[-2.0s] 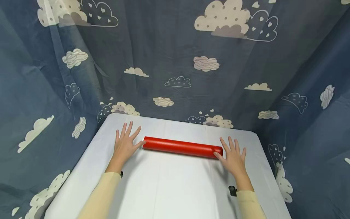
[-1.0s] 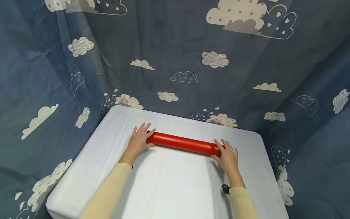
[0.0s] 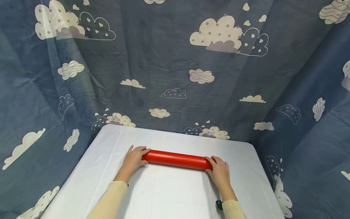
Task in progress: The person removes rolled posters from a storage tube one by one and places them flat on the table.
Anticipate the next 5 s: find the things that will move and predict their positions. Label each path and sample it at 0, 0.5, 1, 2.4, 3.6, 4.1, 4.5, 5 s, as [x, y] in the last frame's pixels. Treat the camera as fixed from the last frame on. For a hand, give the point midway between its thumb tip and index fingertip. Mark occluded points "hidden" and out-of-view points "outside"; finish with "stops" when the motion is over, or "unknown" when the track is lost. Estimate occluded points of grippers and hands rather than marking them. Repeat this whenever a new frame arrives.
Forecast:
red storage tube: [177, 160] [178, 160] [177, 163] [178, 168] stops
left hand: [154, 156] [153, 157] [153, 161] [155, 173] stops
right hand: [210, 163] [211, 163] [212, 163] [213, 162] [207, 160] [196, 161] [187, 161] [178, 163]

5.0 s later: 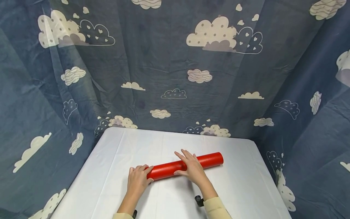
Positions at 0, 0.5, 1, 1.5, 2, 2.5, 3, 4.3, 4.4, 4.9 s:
left hand: [159, 172] [159, 173] [159, 173] [159, 173] [158, 173] [159, 173] [158, 173] [149, 174] stops
right hand: [179, 162] [171, 165] [163, 170] [159, 173] [157, 173] [160, 173] stops

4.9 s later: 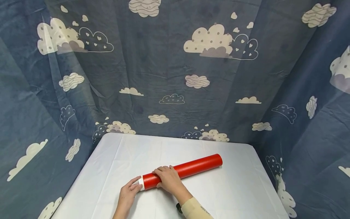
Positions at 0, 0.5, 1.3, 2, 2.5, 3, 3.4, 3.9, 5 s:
red storage tube: [183, 170] [186, 169] [189, 167] [193, 166] [196, 165] [197, 165] [198, 164] [199, 163] [203, 162]
rolled white poster: [141, 182] [143, 183] [145, 182] [148, 181] [149, 181] [150, 181] [150, 181] stops
right hand: [160, 178] [164, 178] [168, 176] [172, 174] [175, 174] [177, 173] [177, 173] [179, 173] [183, 171]

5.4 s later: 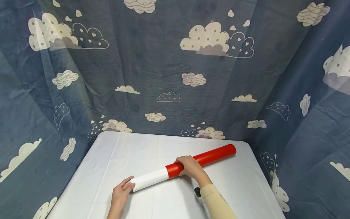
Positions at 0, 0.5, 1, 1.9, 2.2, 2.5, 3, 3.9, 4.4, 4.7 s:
red storage tube: [201, 159] [203, 160] [204, 159] [207, 158] [209, 158] [209, 158] [211, 158] [213, 158] stops
left hand: [139, 178] [138, 179] [137, 179] [136, 179] [135, 180] [134, 180] [132, 180] [130, 181] [126, 181] [124, 180]
right hand: [182, 169] [184, 169] [185, 168] [188, 167] [189, 167] [190, 167] [191, 166] [193, 166] stops

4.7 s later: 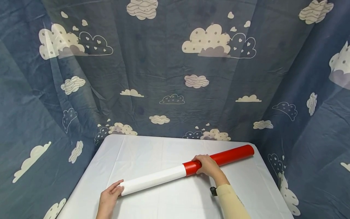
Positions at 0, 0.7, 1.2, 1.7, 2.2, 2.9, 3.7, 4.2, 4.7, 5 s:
red storage tube: [219, 159] [221, 159] [222, 159] [223, 159] [226, 164] [228, 175] [224, 183] [222, 182] [219, 182] [219, 182]
rolled white poster: [153, 179] [151, 181] [149, 181] [147, 182] [146, 187] [150, 192] [155, 191] stops
left hand: [129, 182] [123, 185] [119, 186] [114, 186] [113, 183] [118, 175] [126, 168] stops
right hand: [199, 167] [200, 166] [201, 166] [202, 165] [202, 164] [199, 163] [196, 160] [196, 158] [212, 158] [226, 165]

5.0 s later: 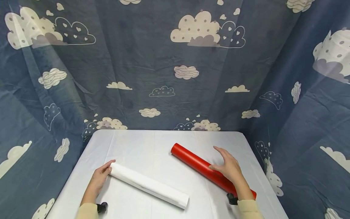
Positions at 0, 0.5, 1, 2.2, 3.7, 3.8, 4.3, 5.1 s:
red storage tube: [210, 172] [210, 172] [209, 172] [209, 171] [201, 158] [200, 157] [196, 153] [188, 147]
rolled white poster: [148, 185] [148, 186] [148, 186] [149, 187] [153, 185] [154, 184] [158, 185] [160, 187]
left hand: [119, 163] [119, 163] [119, 164] [119, 164] [121, 165] [122, 165] [124, 168] [125, 170]
right hand: [216, 156] [235, 176] [242, 190] [243, 190] [233, 171] [232, 170] [228, 163] [220, 152]

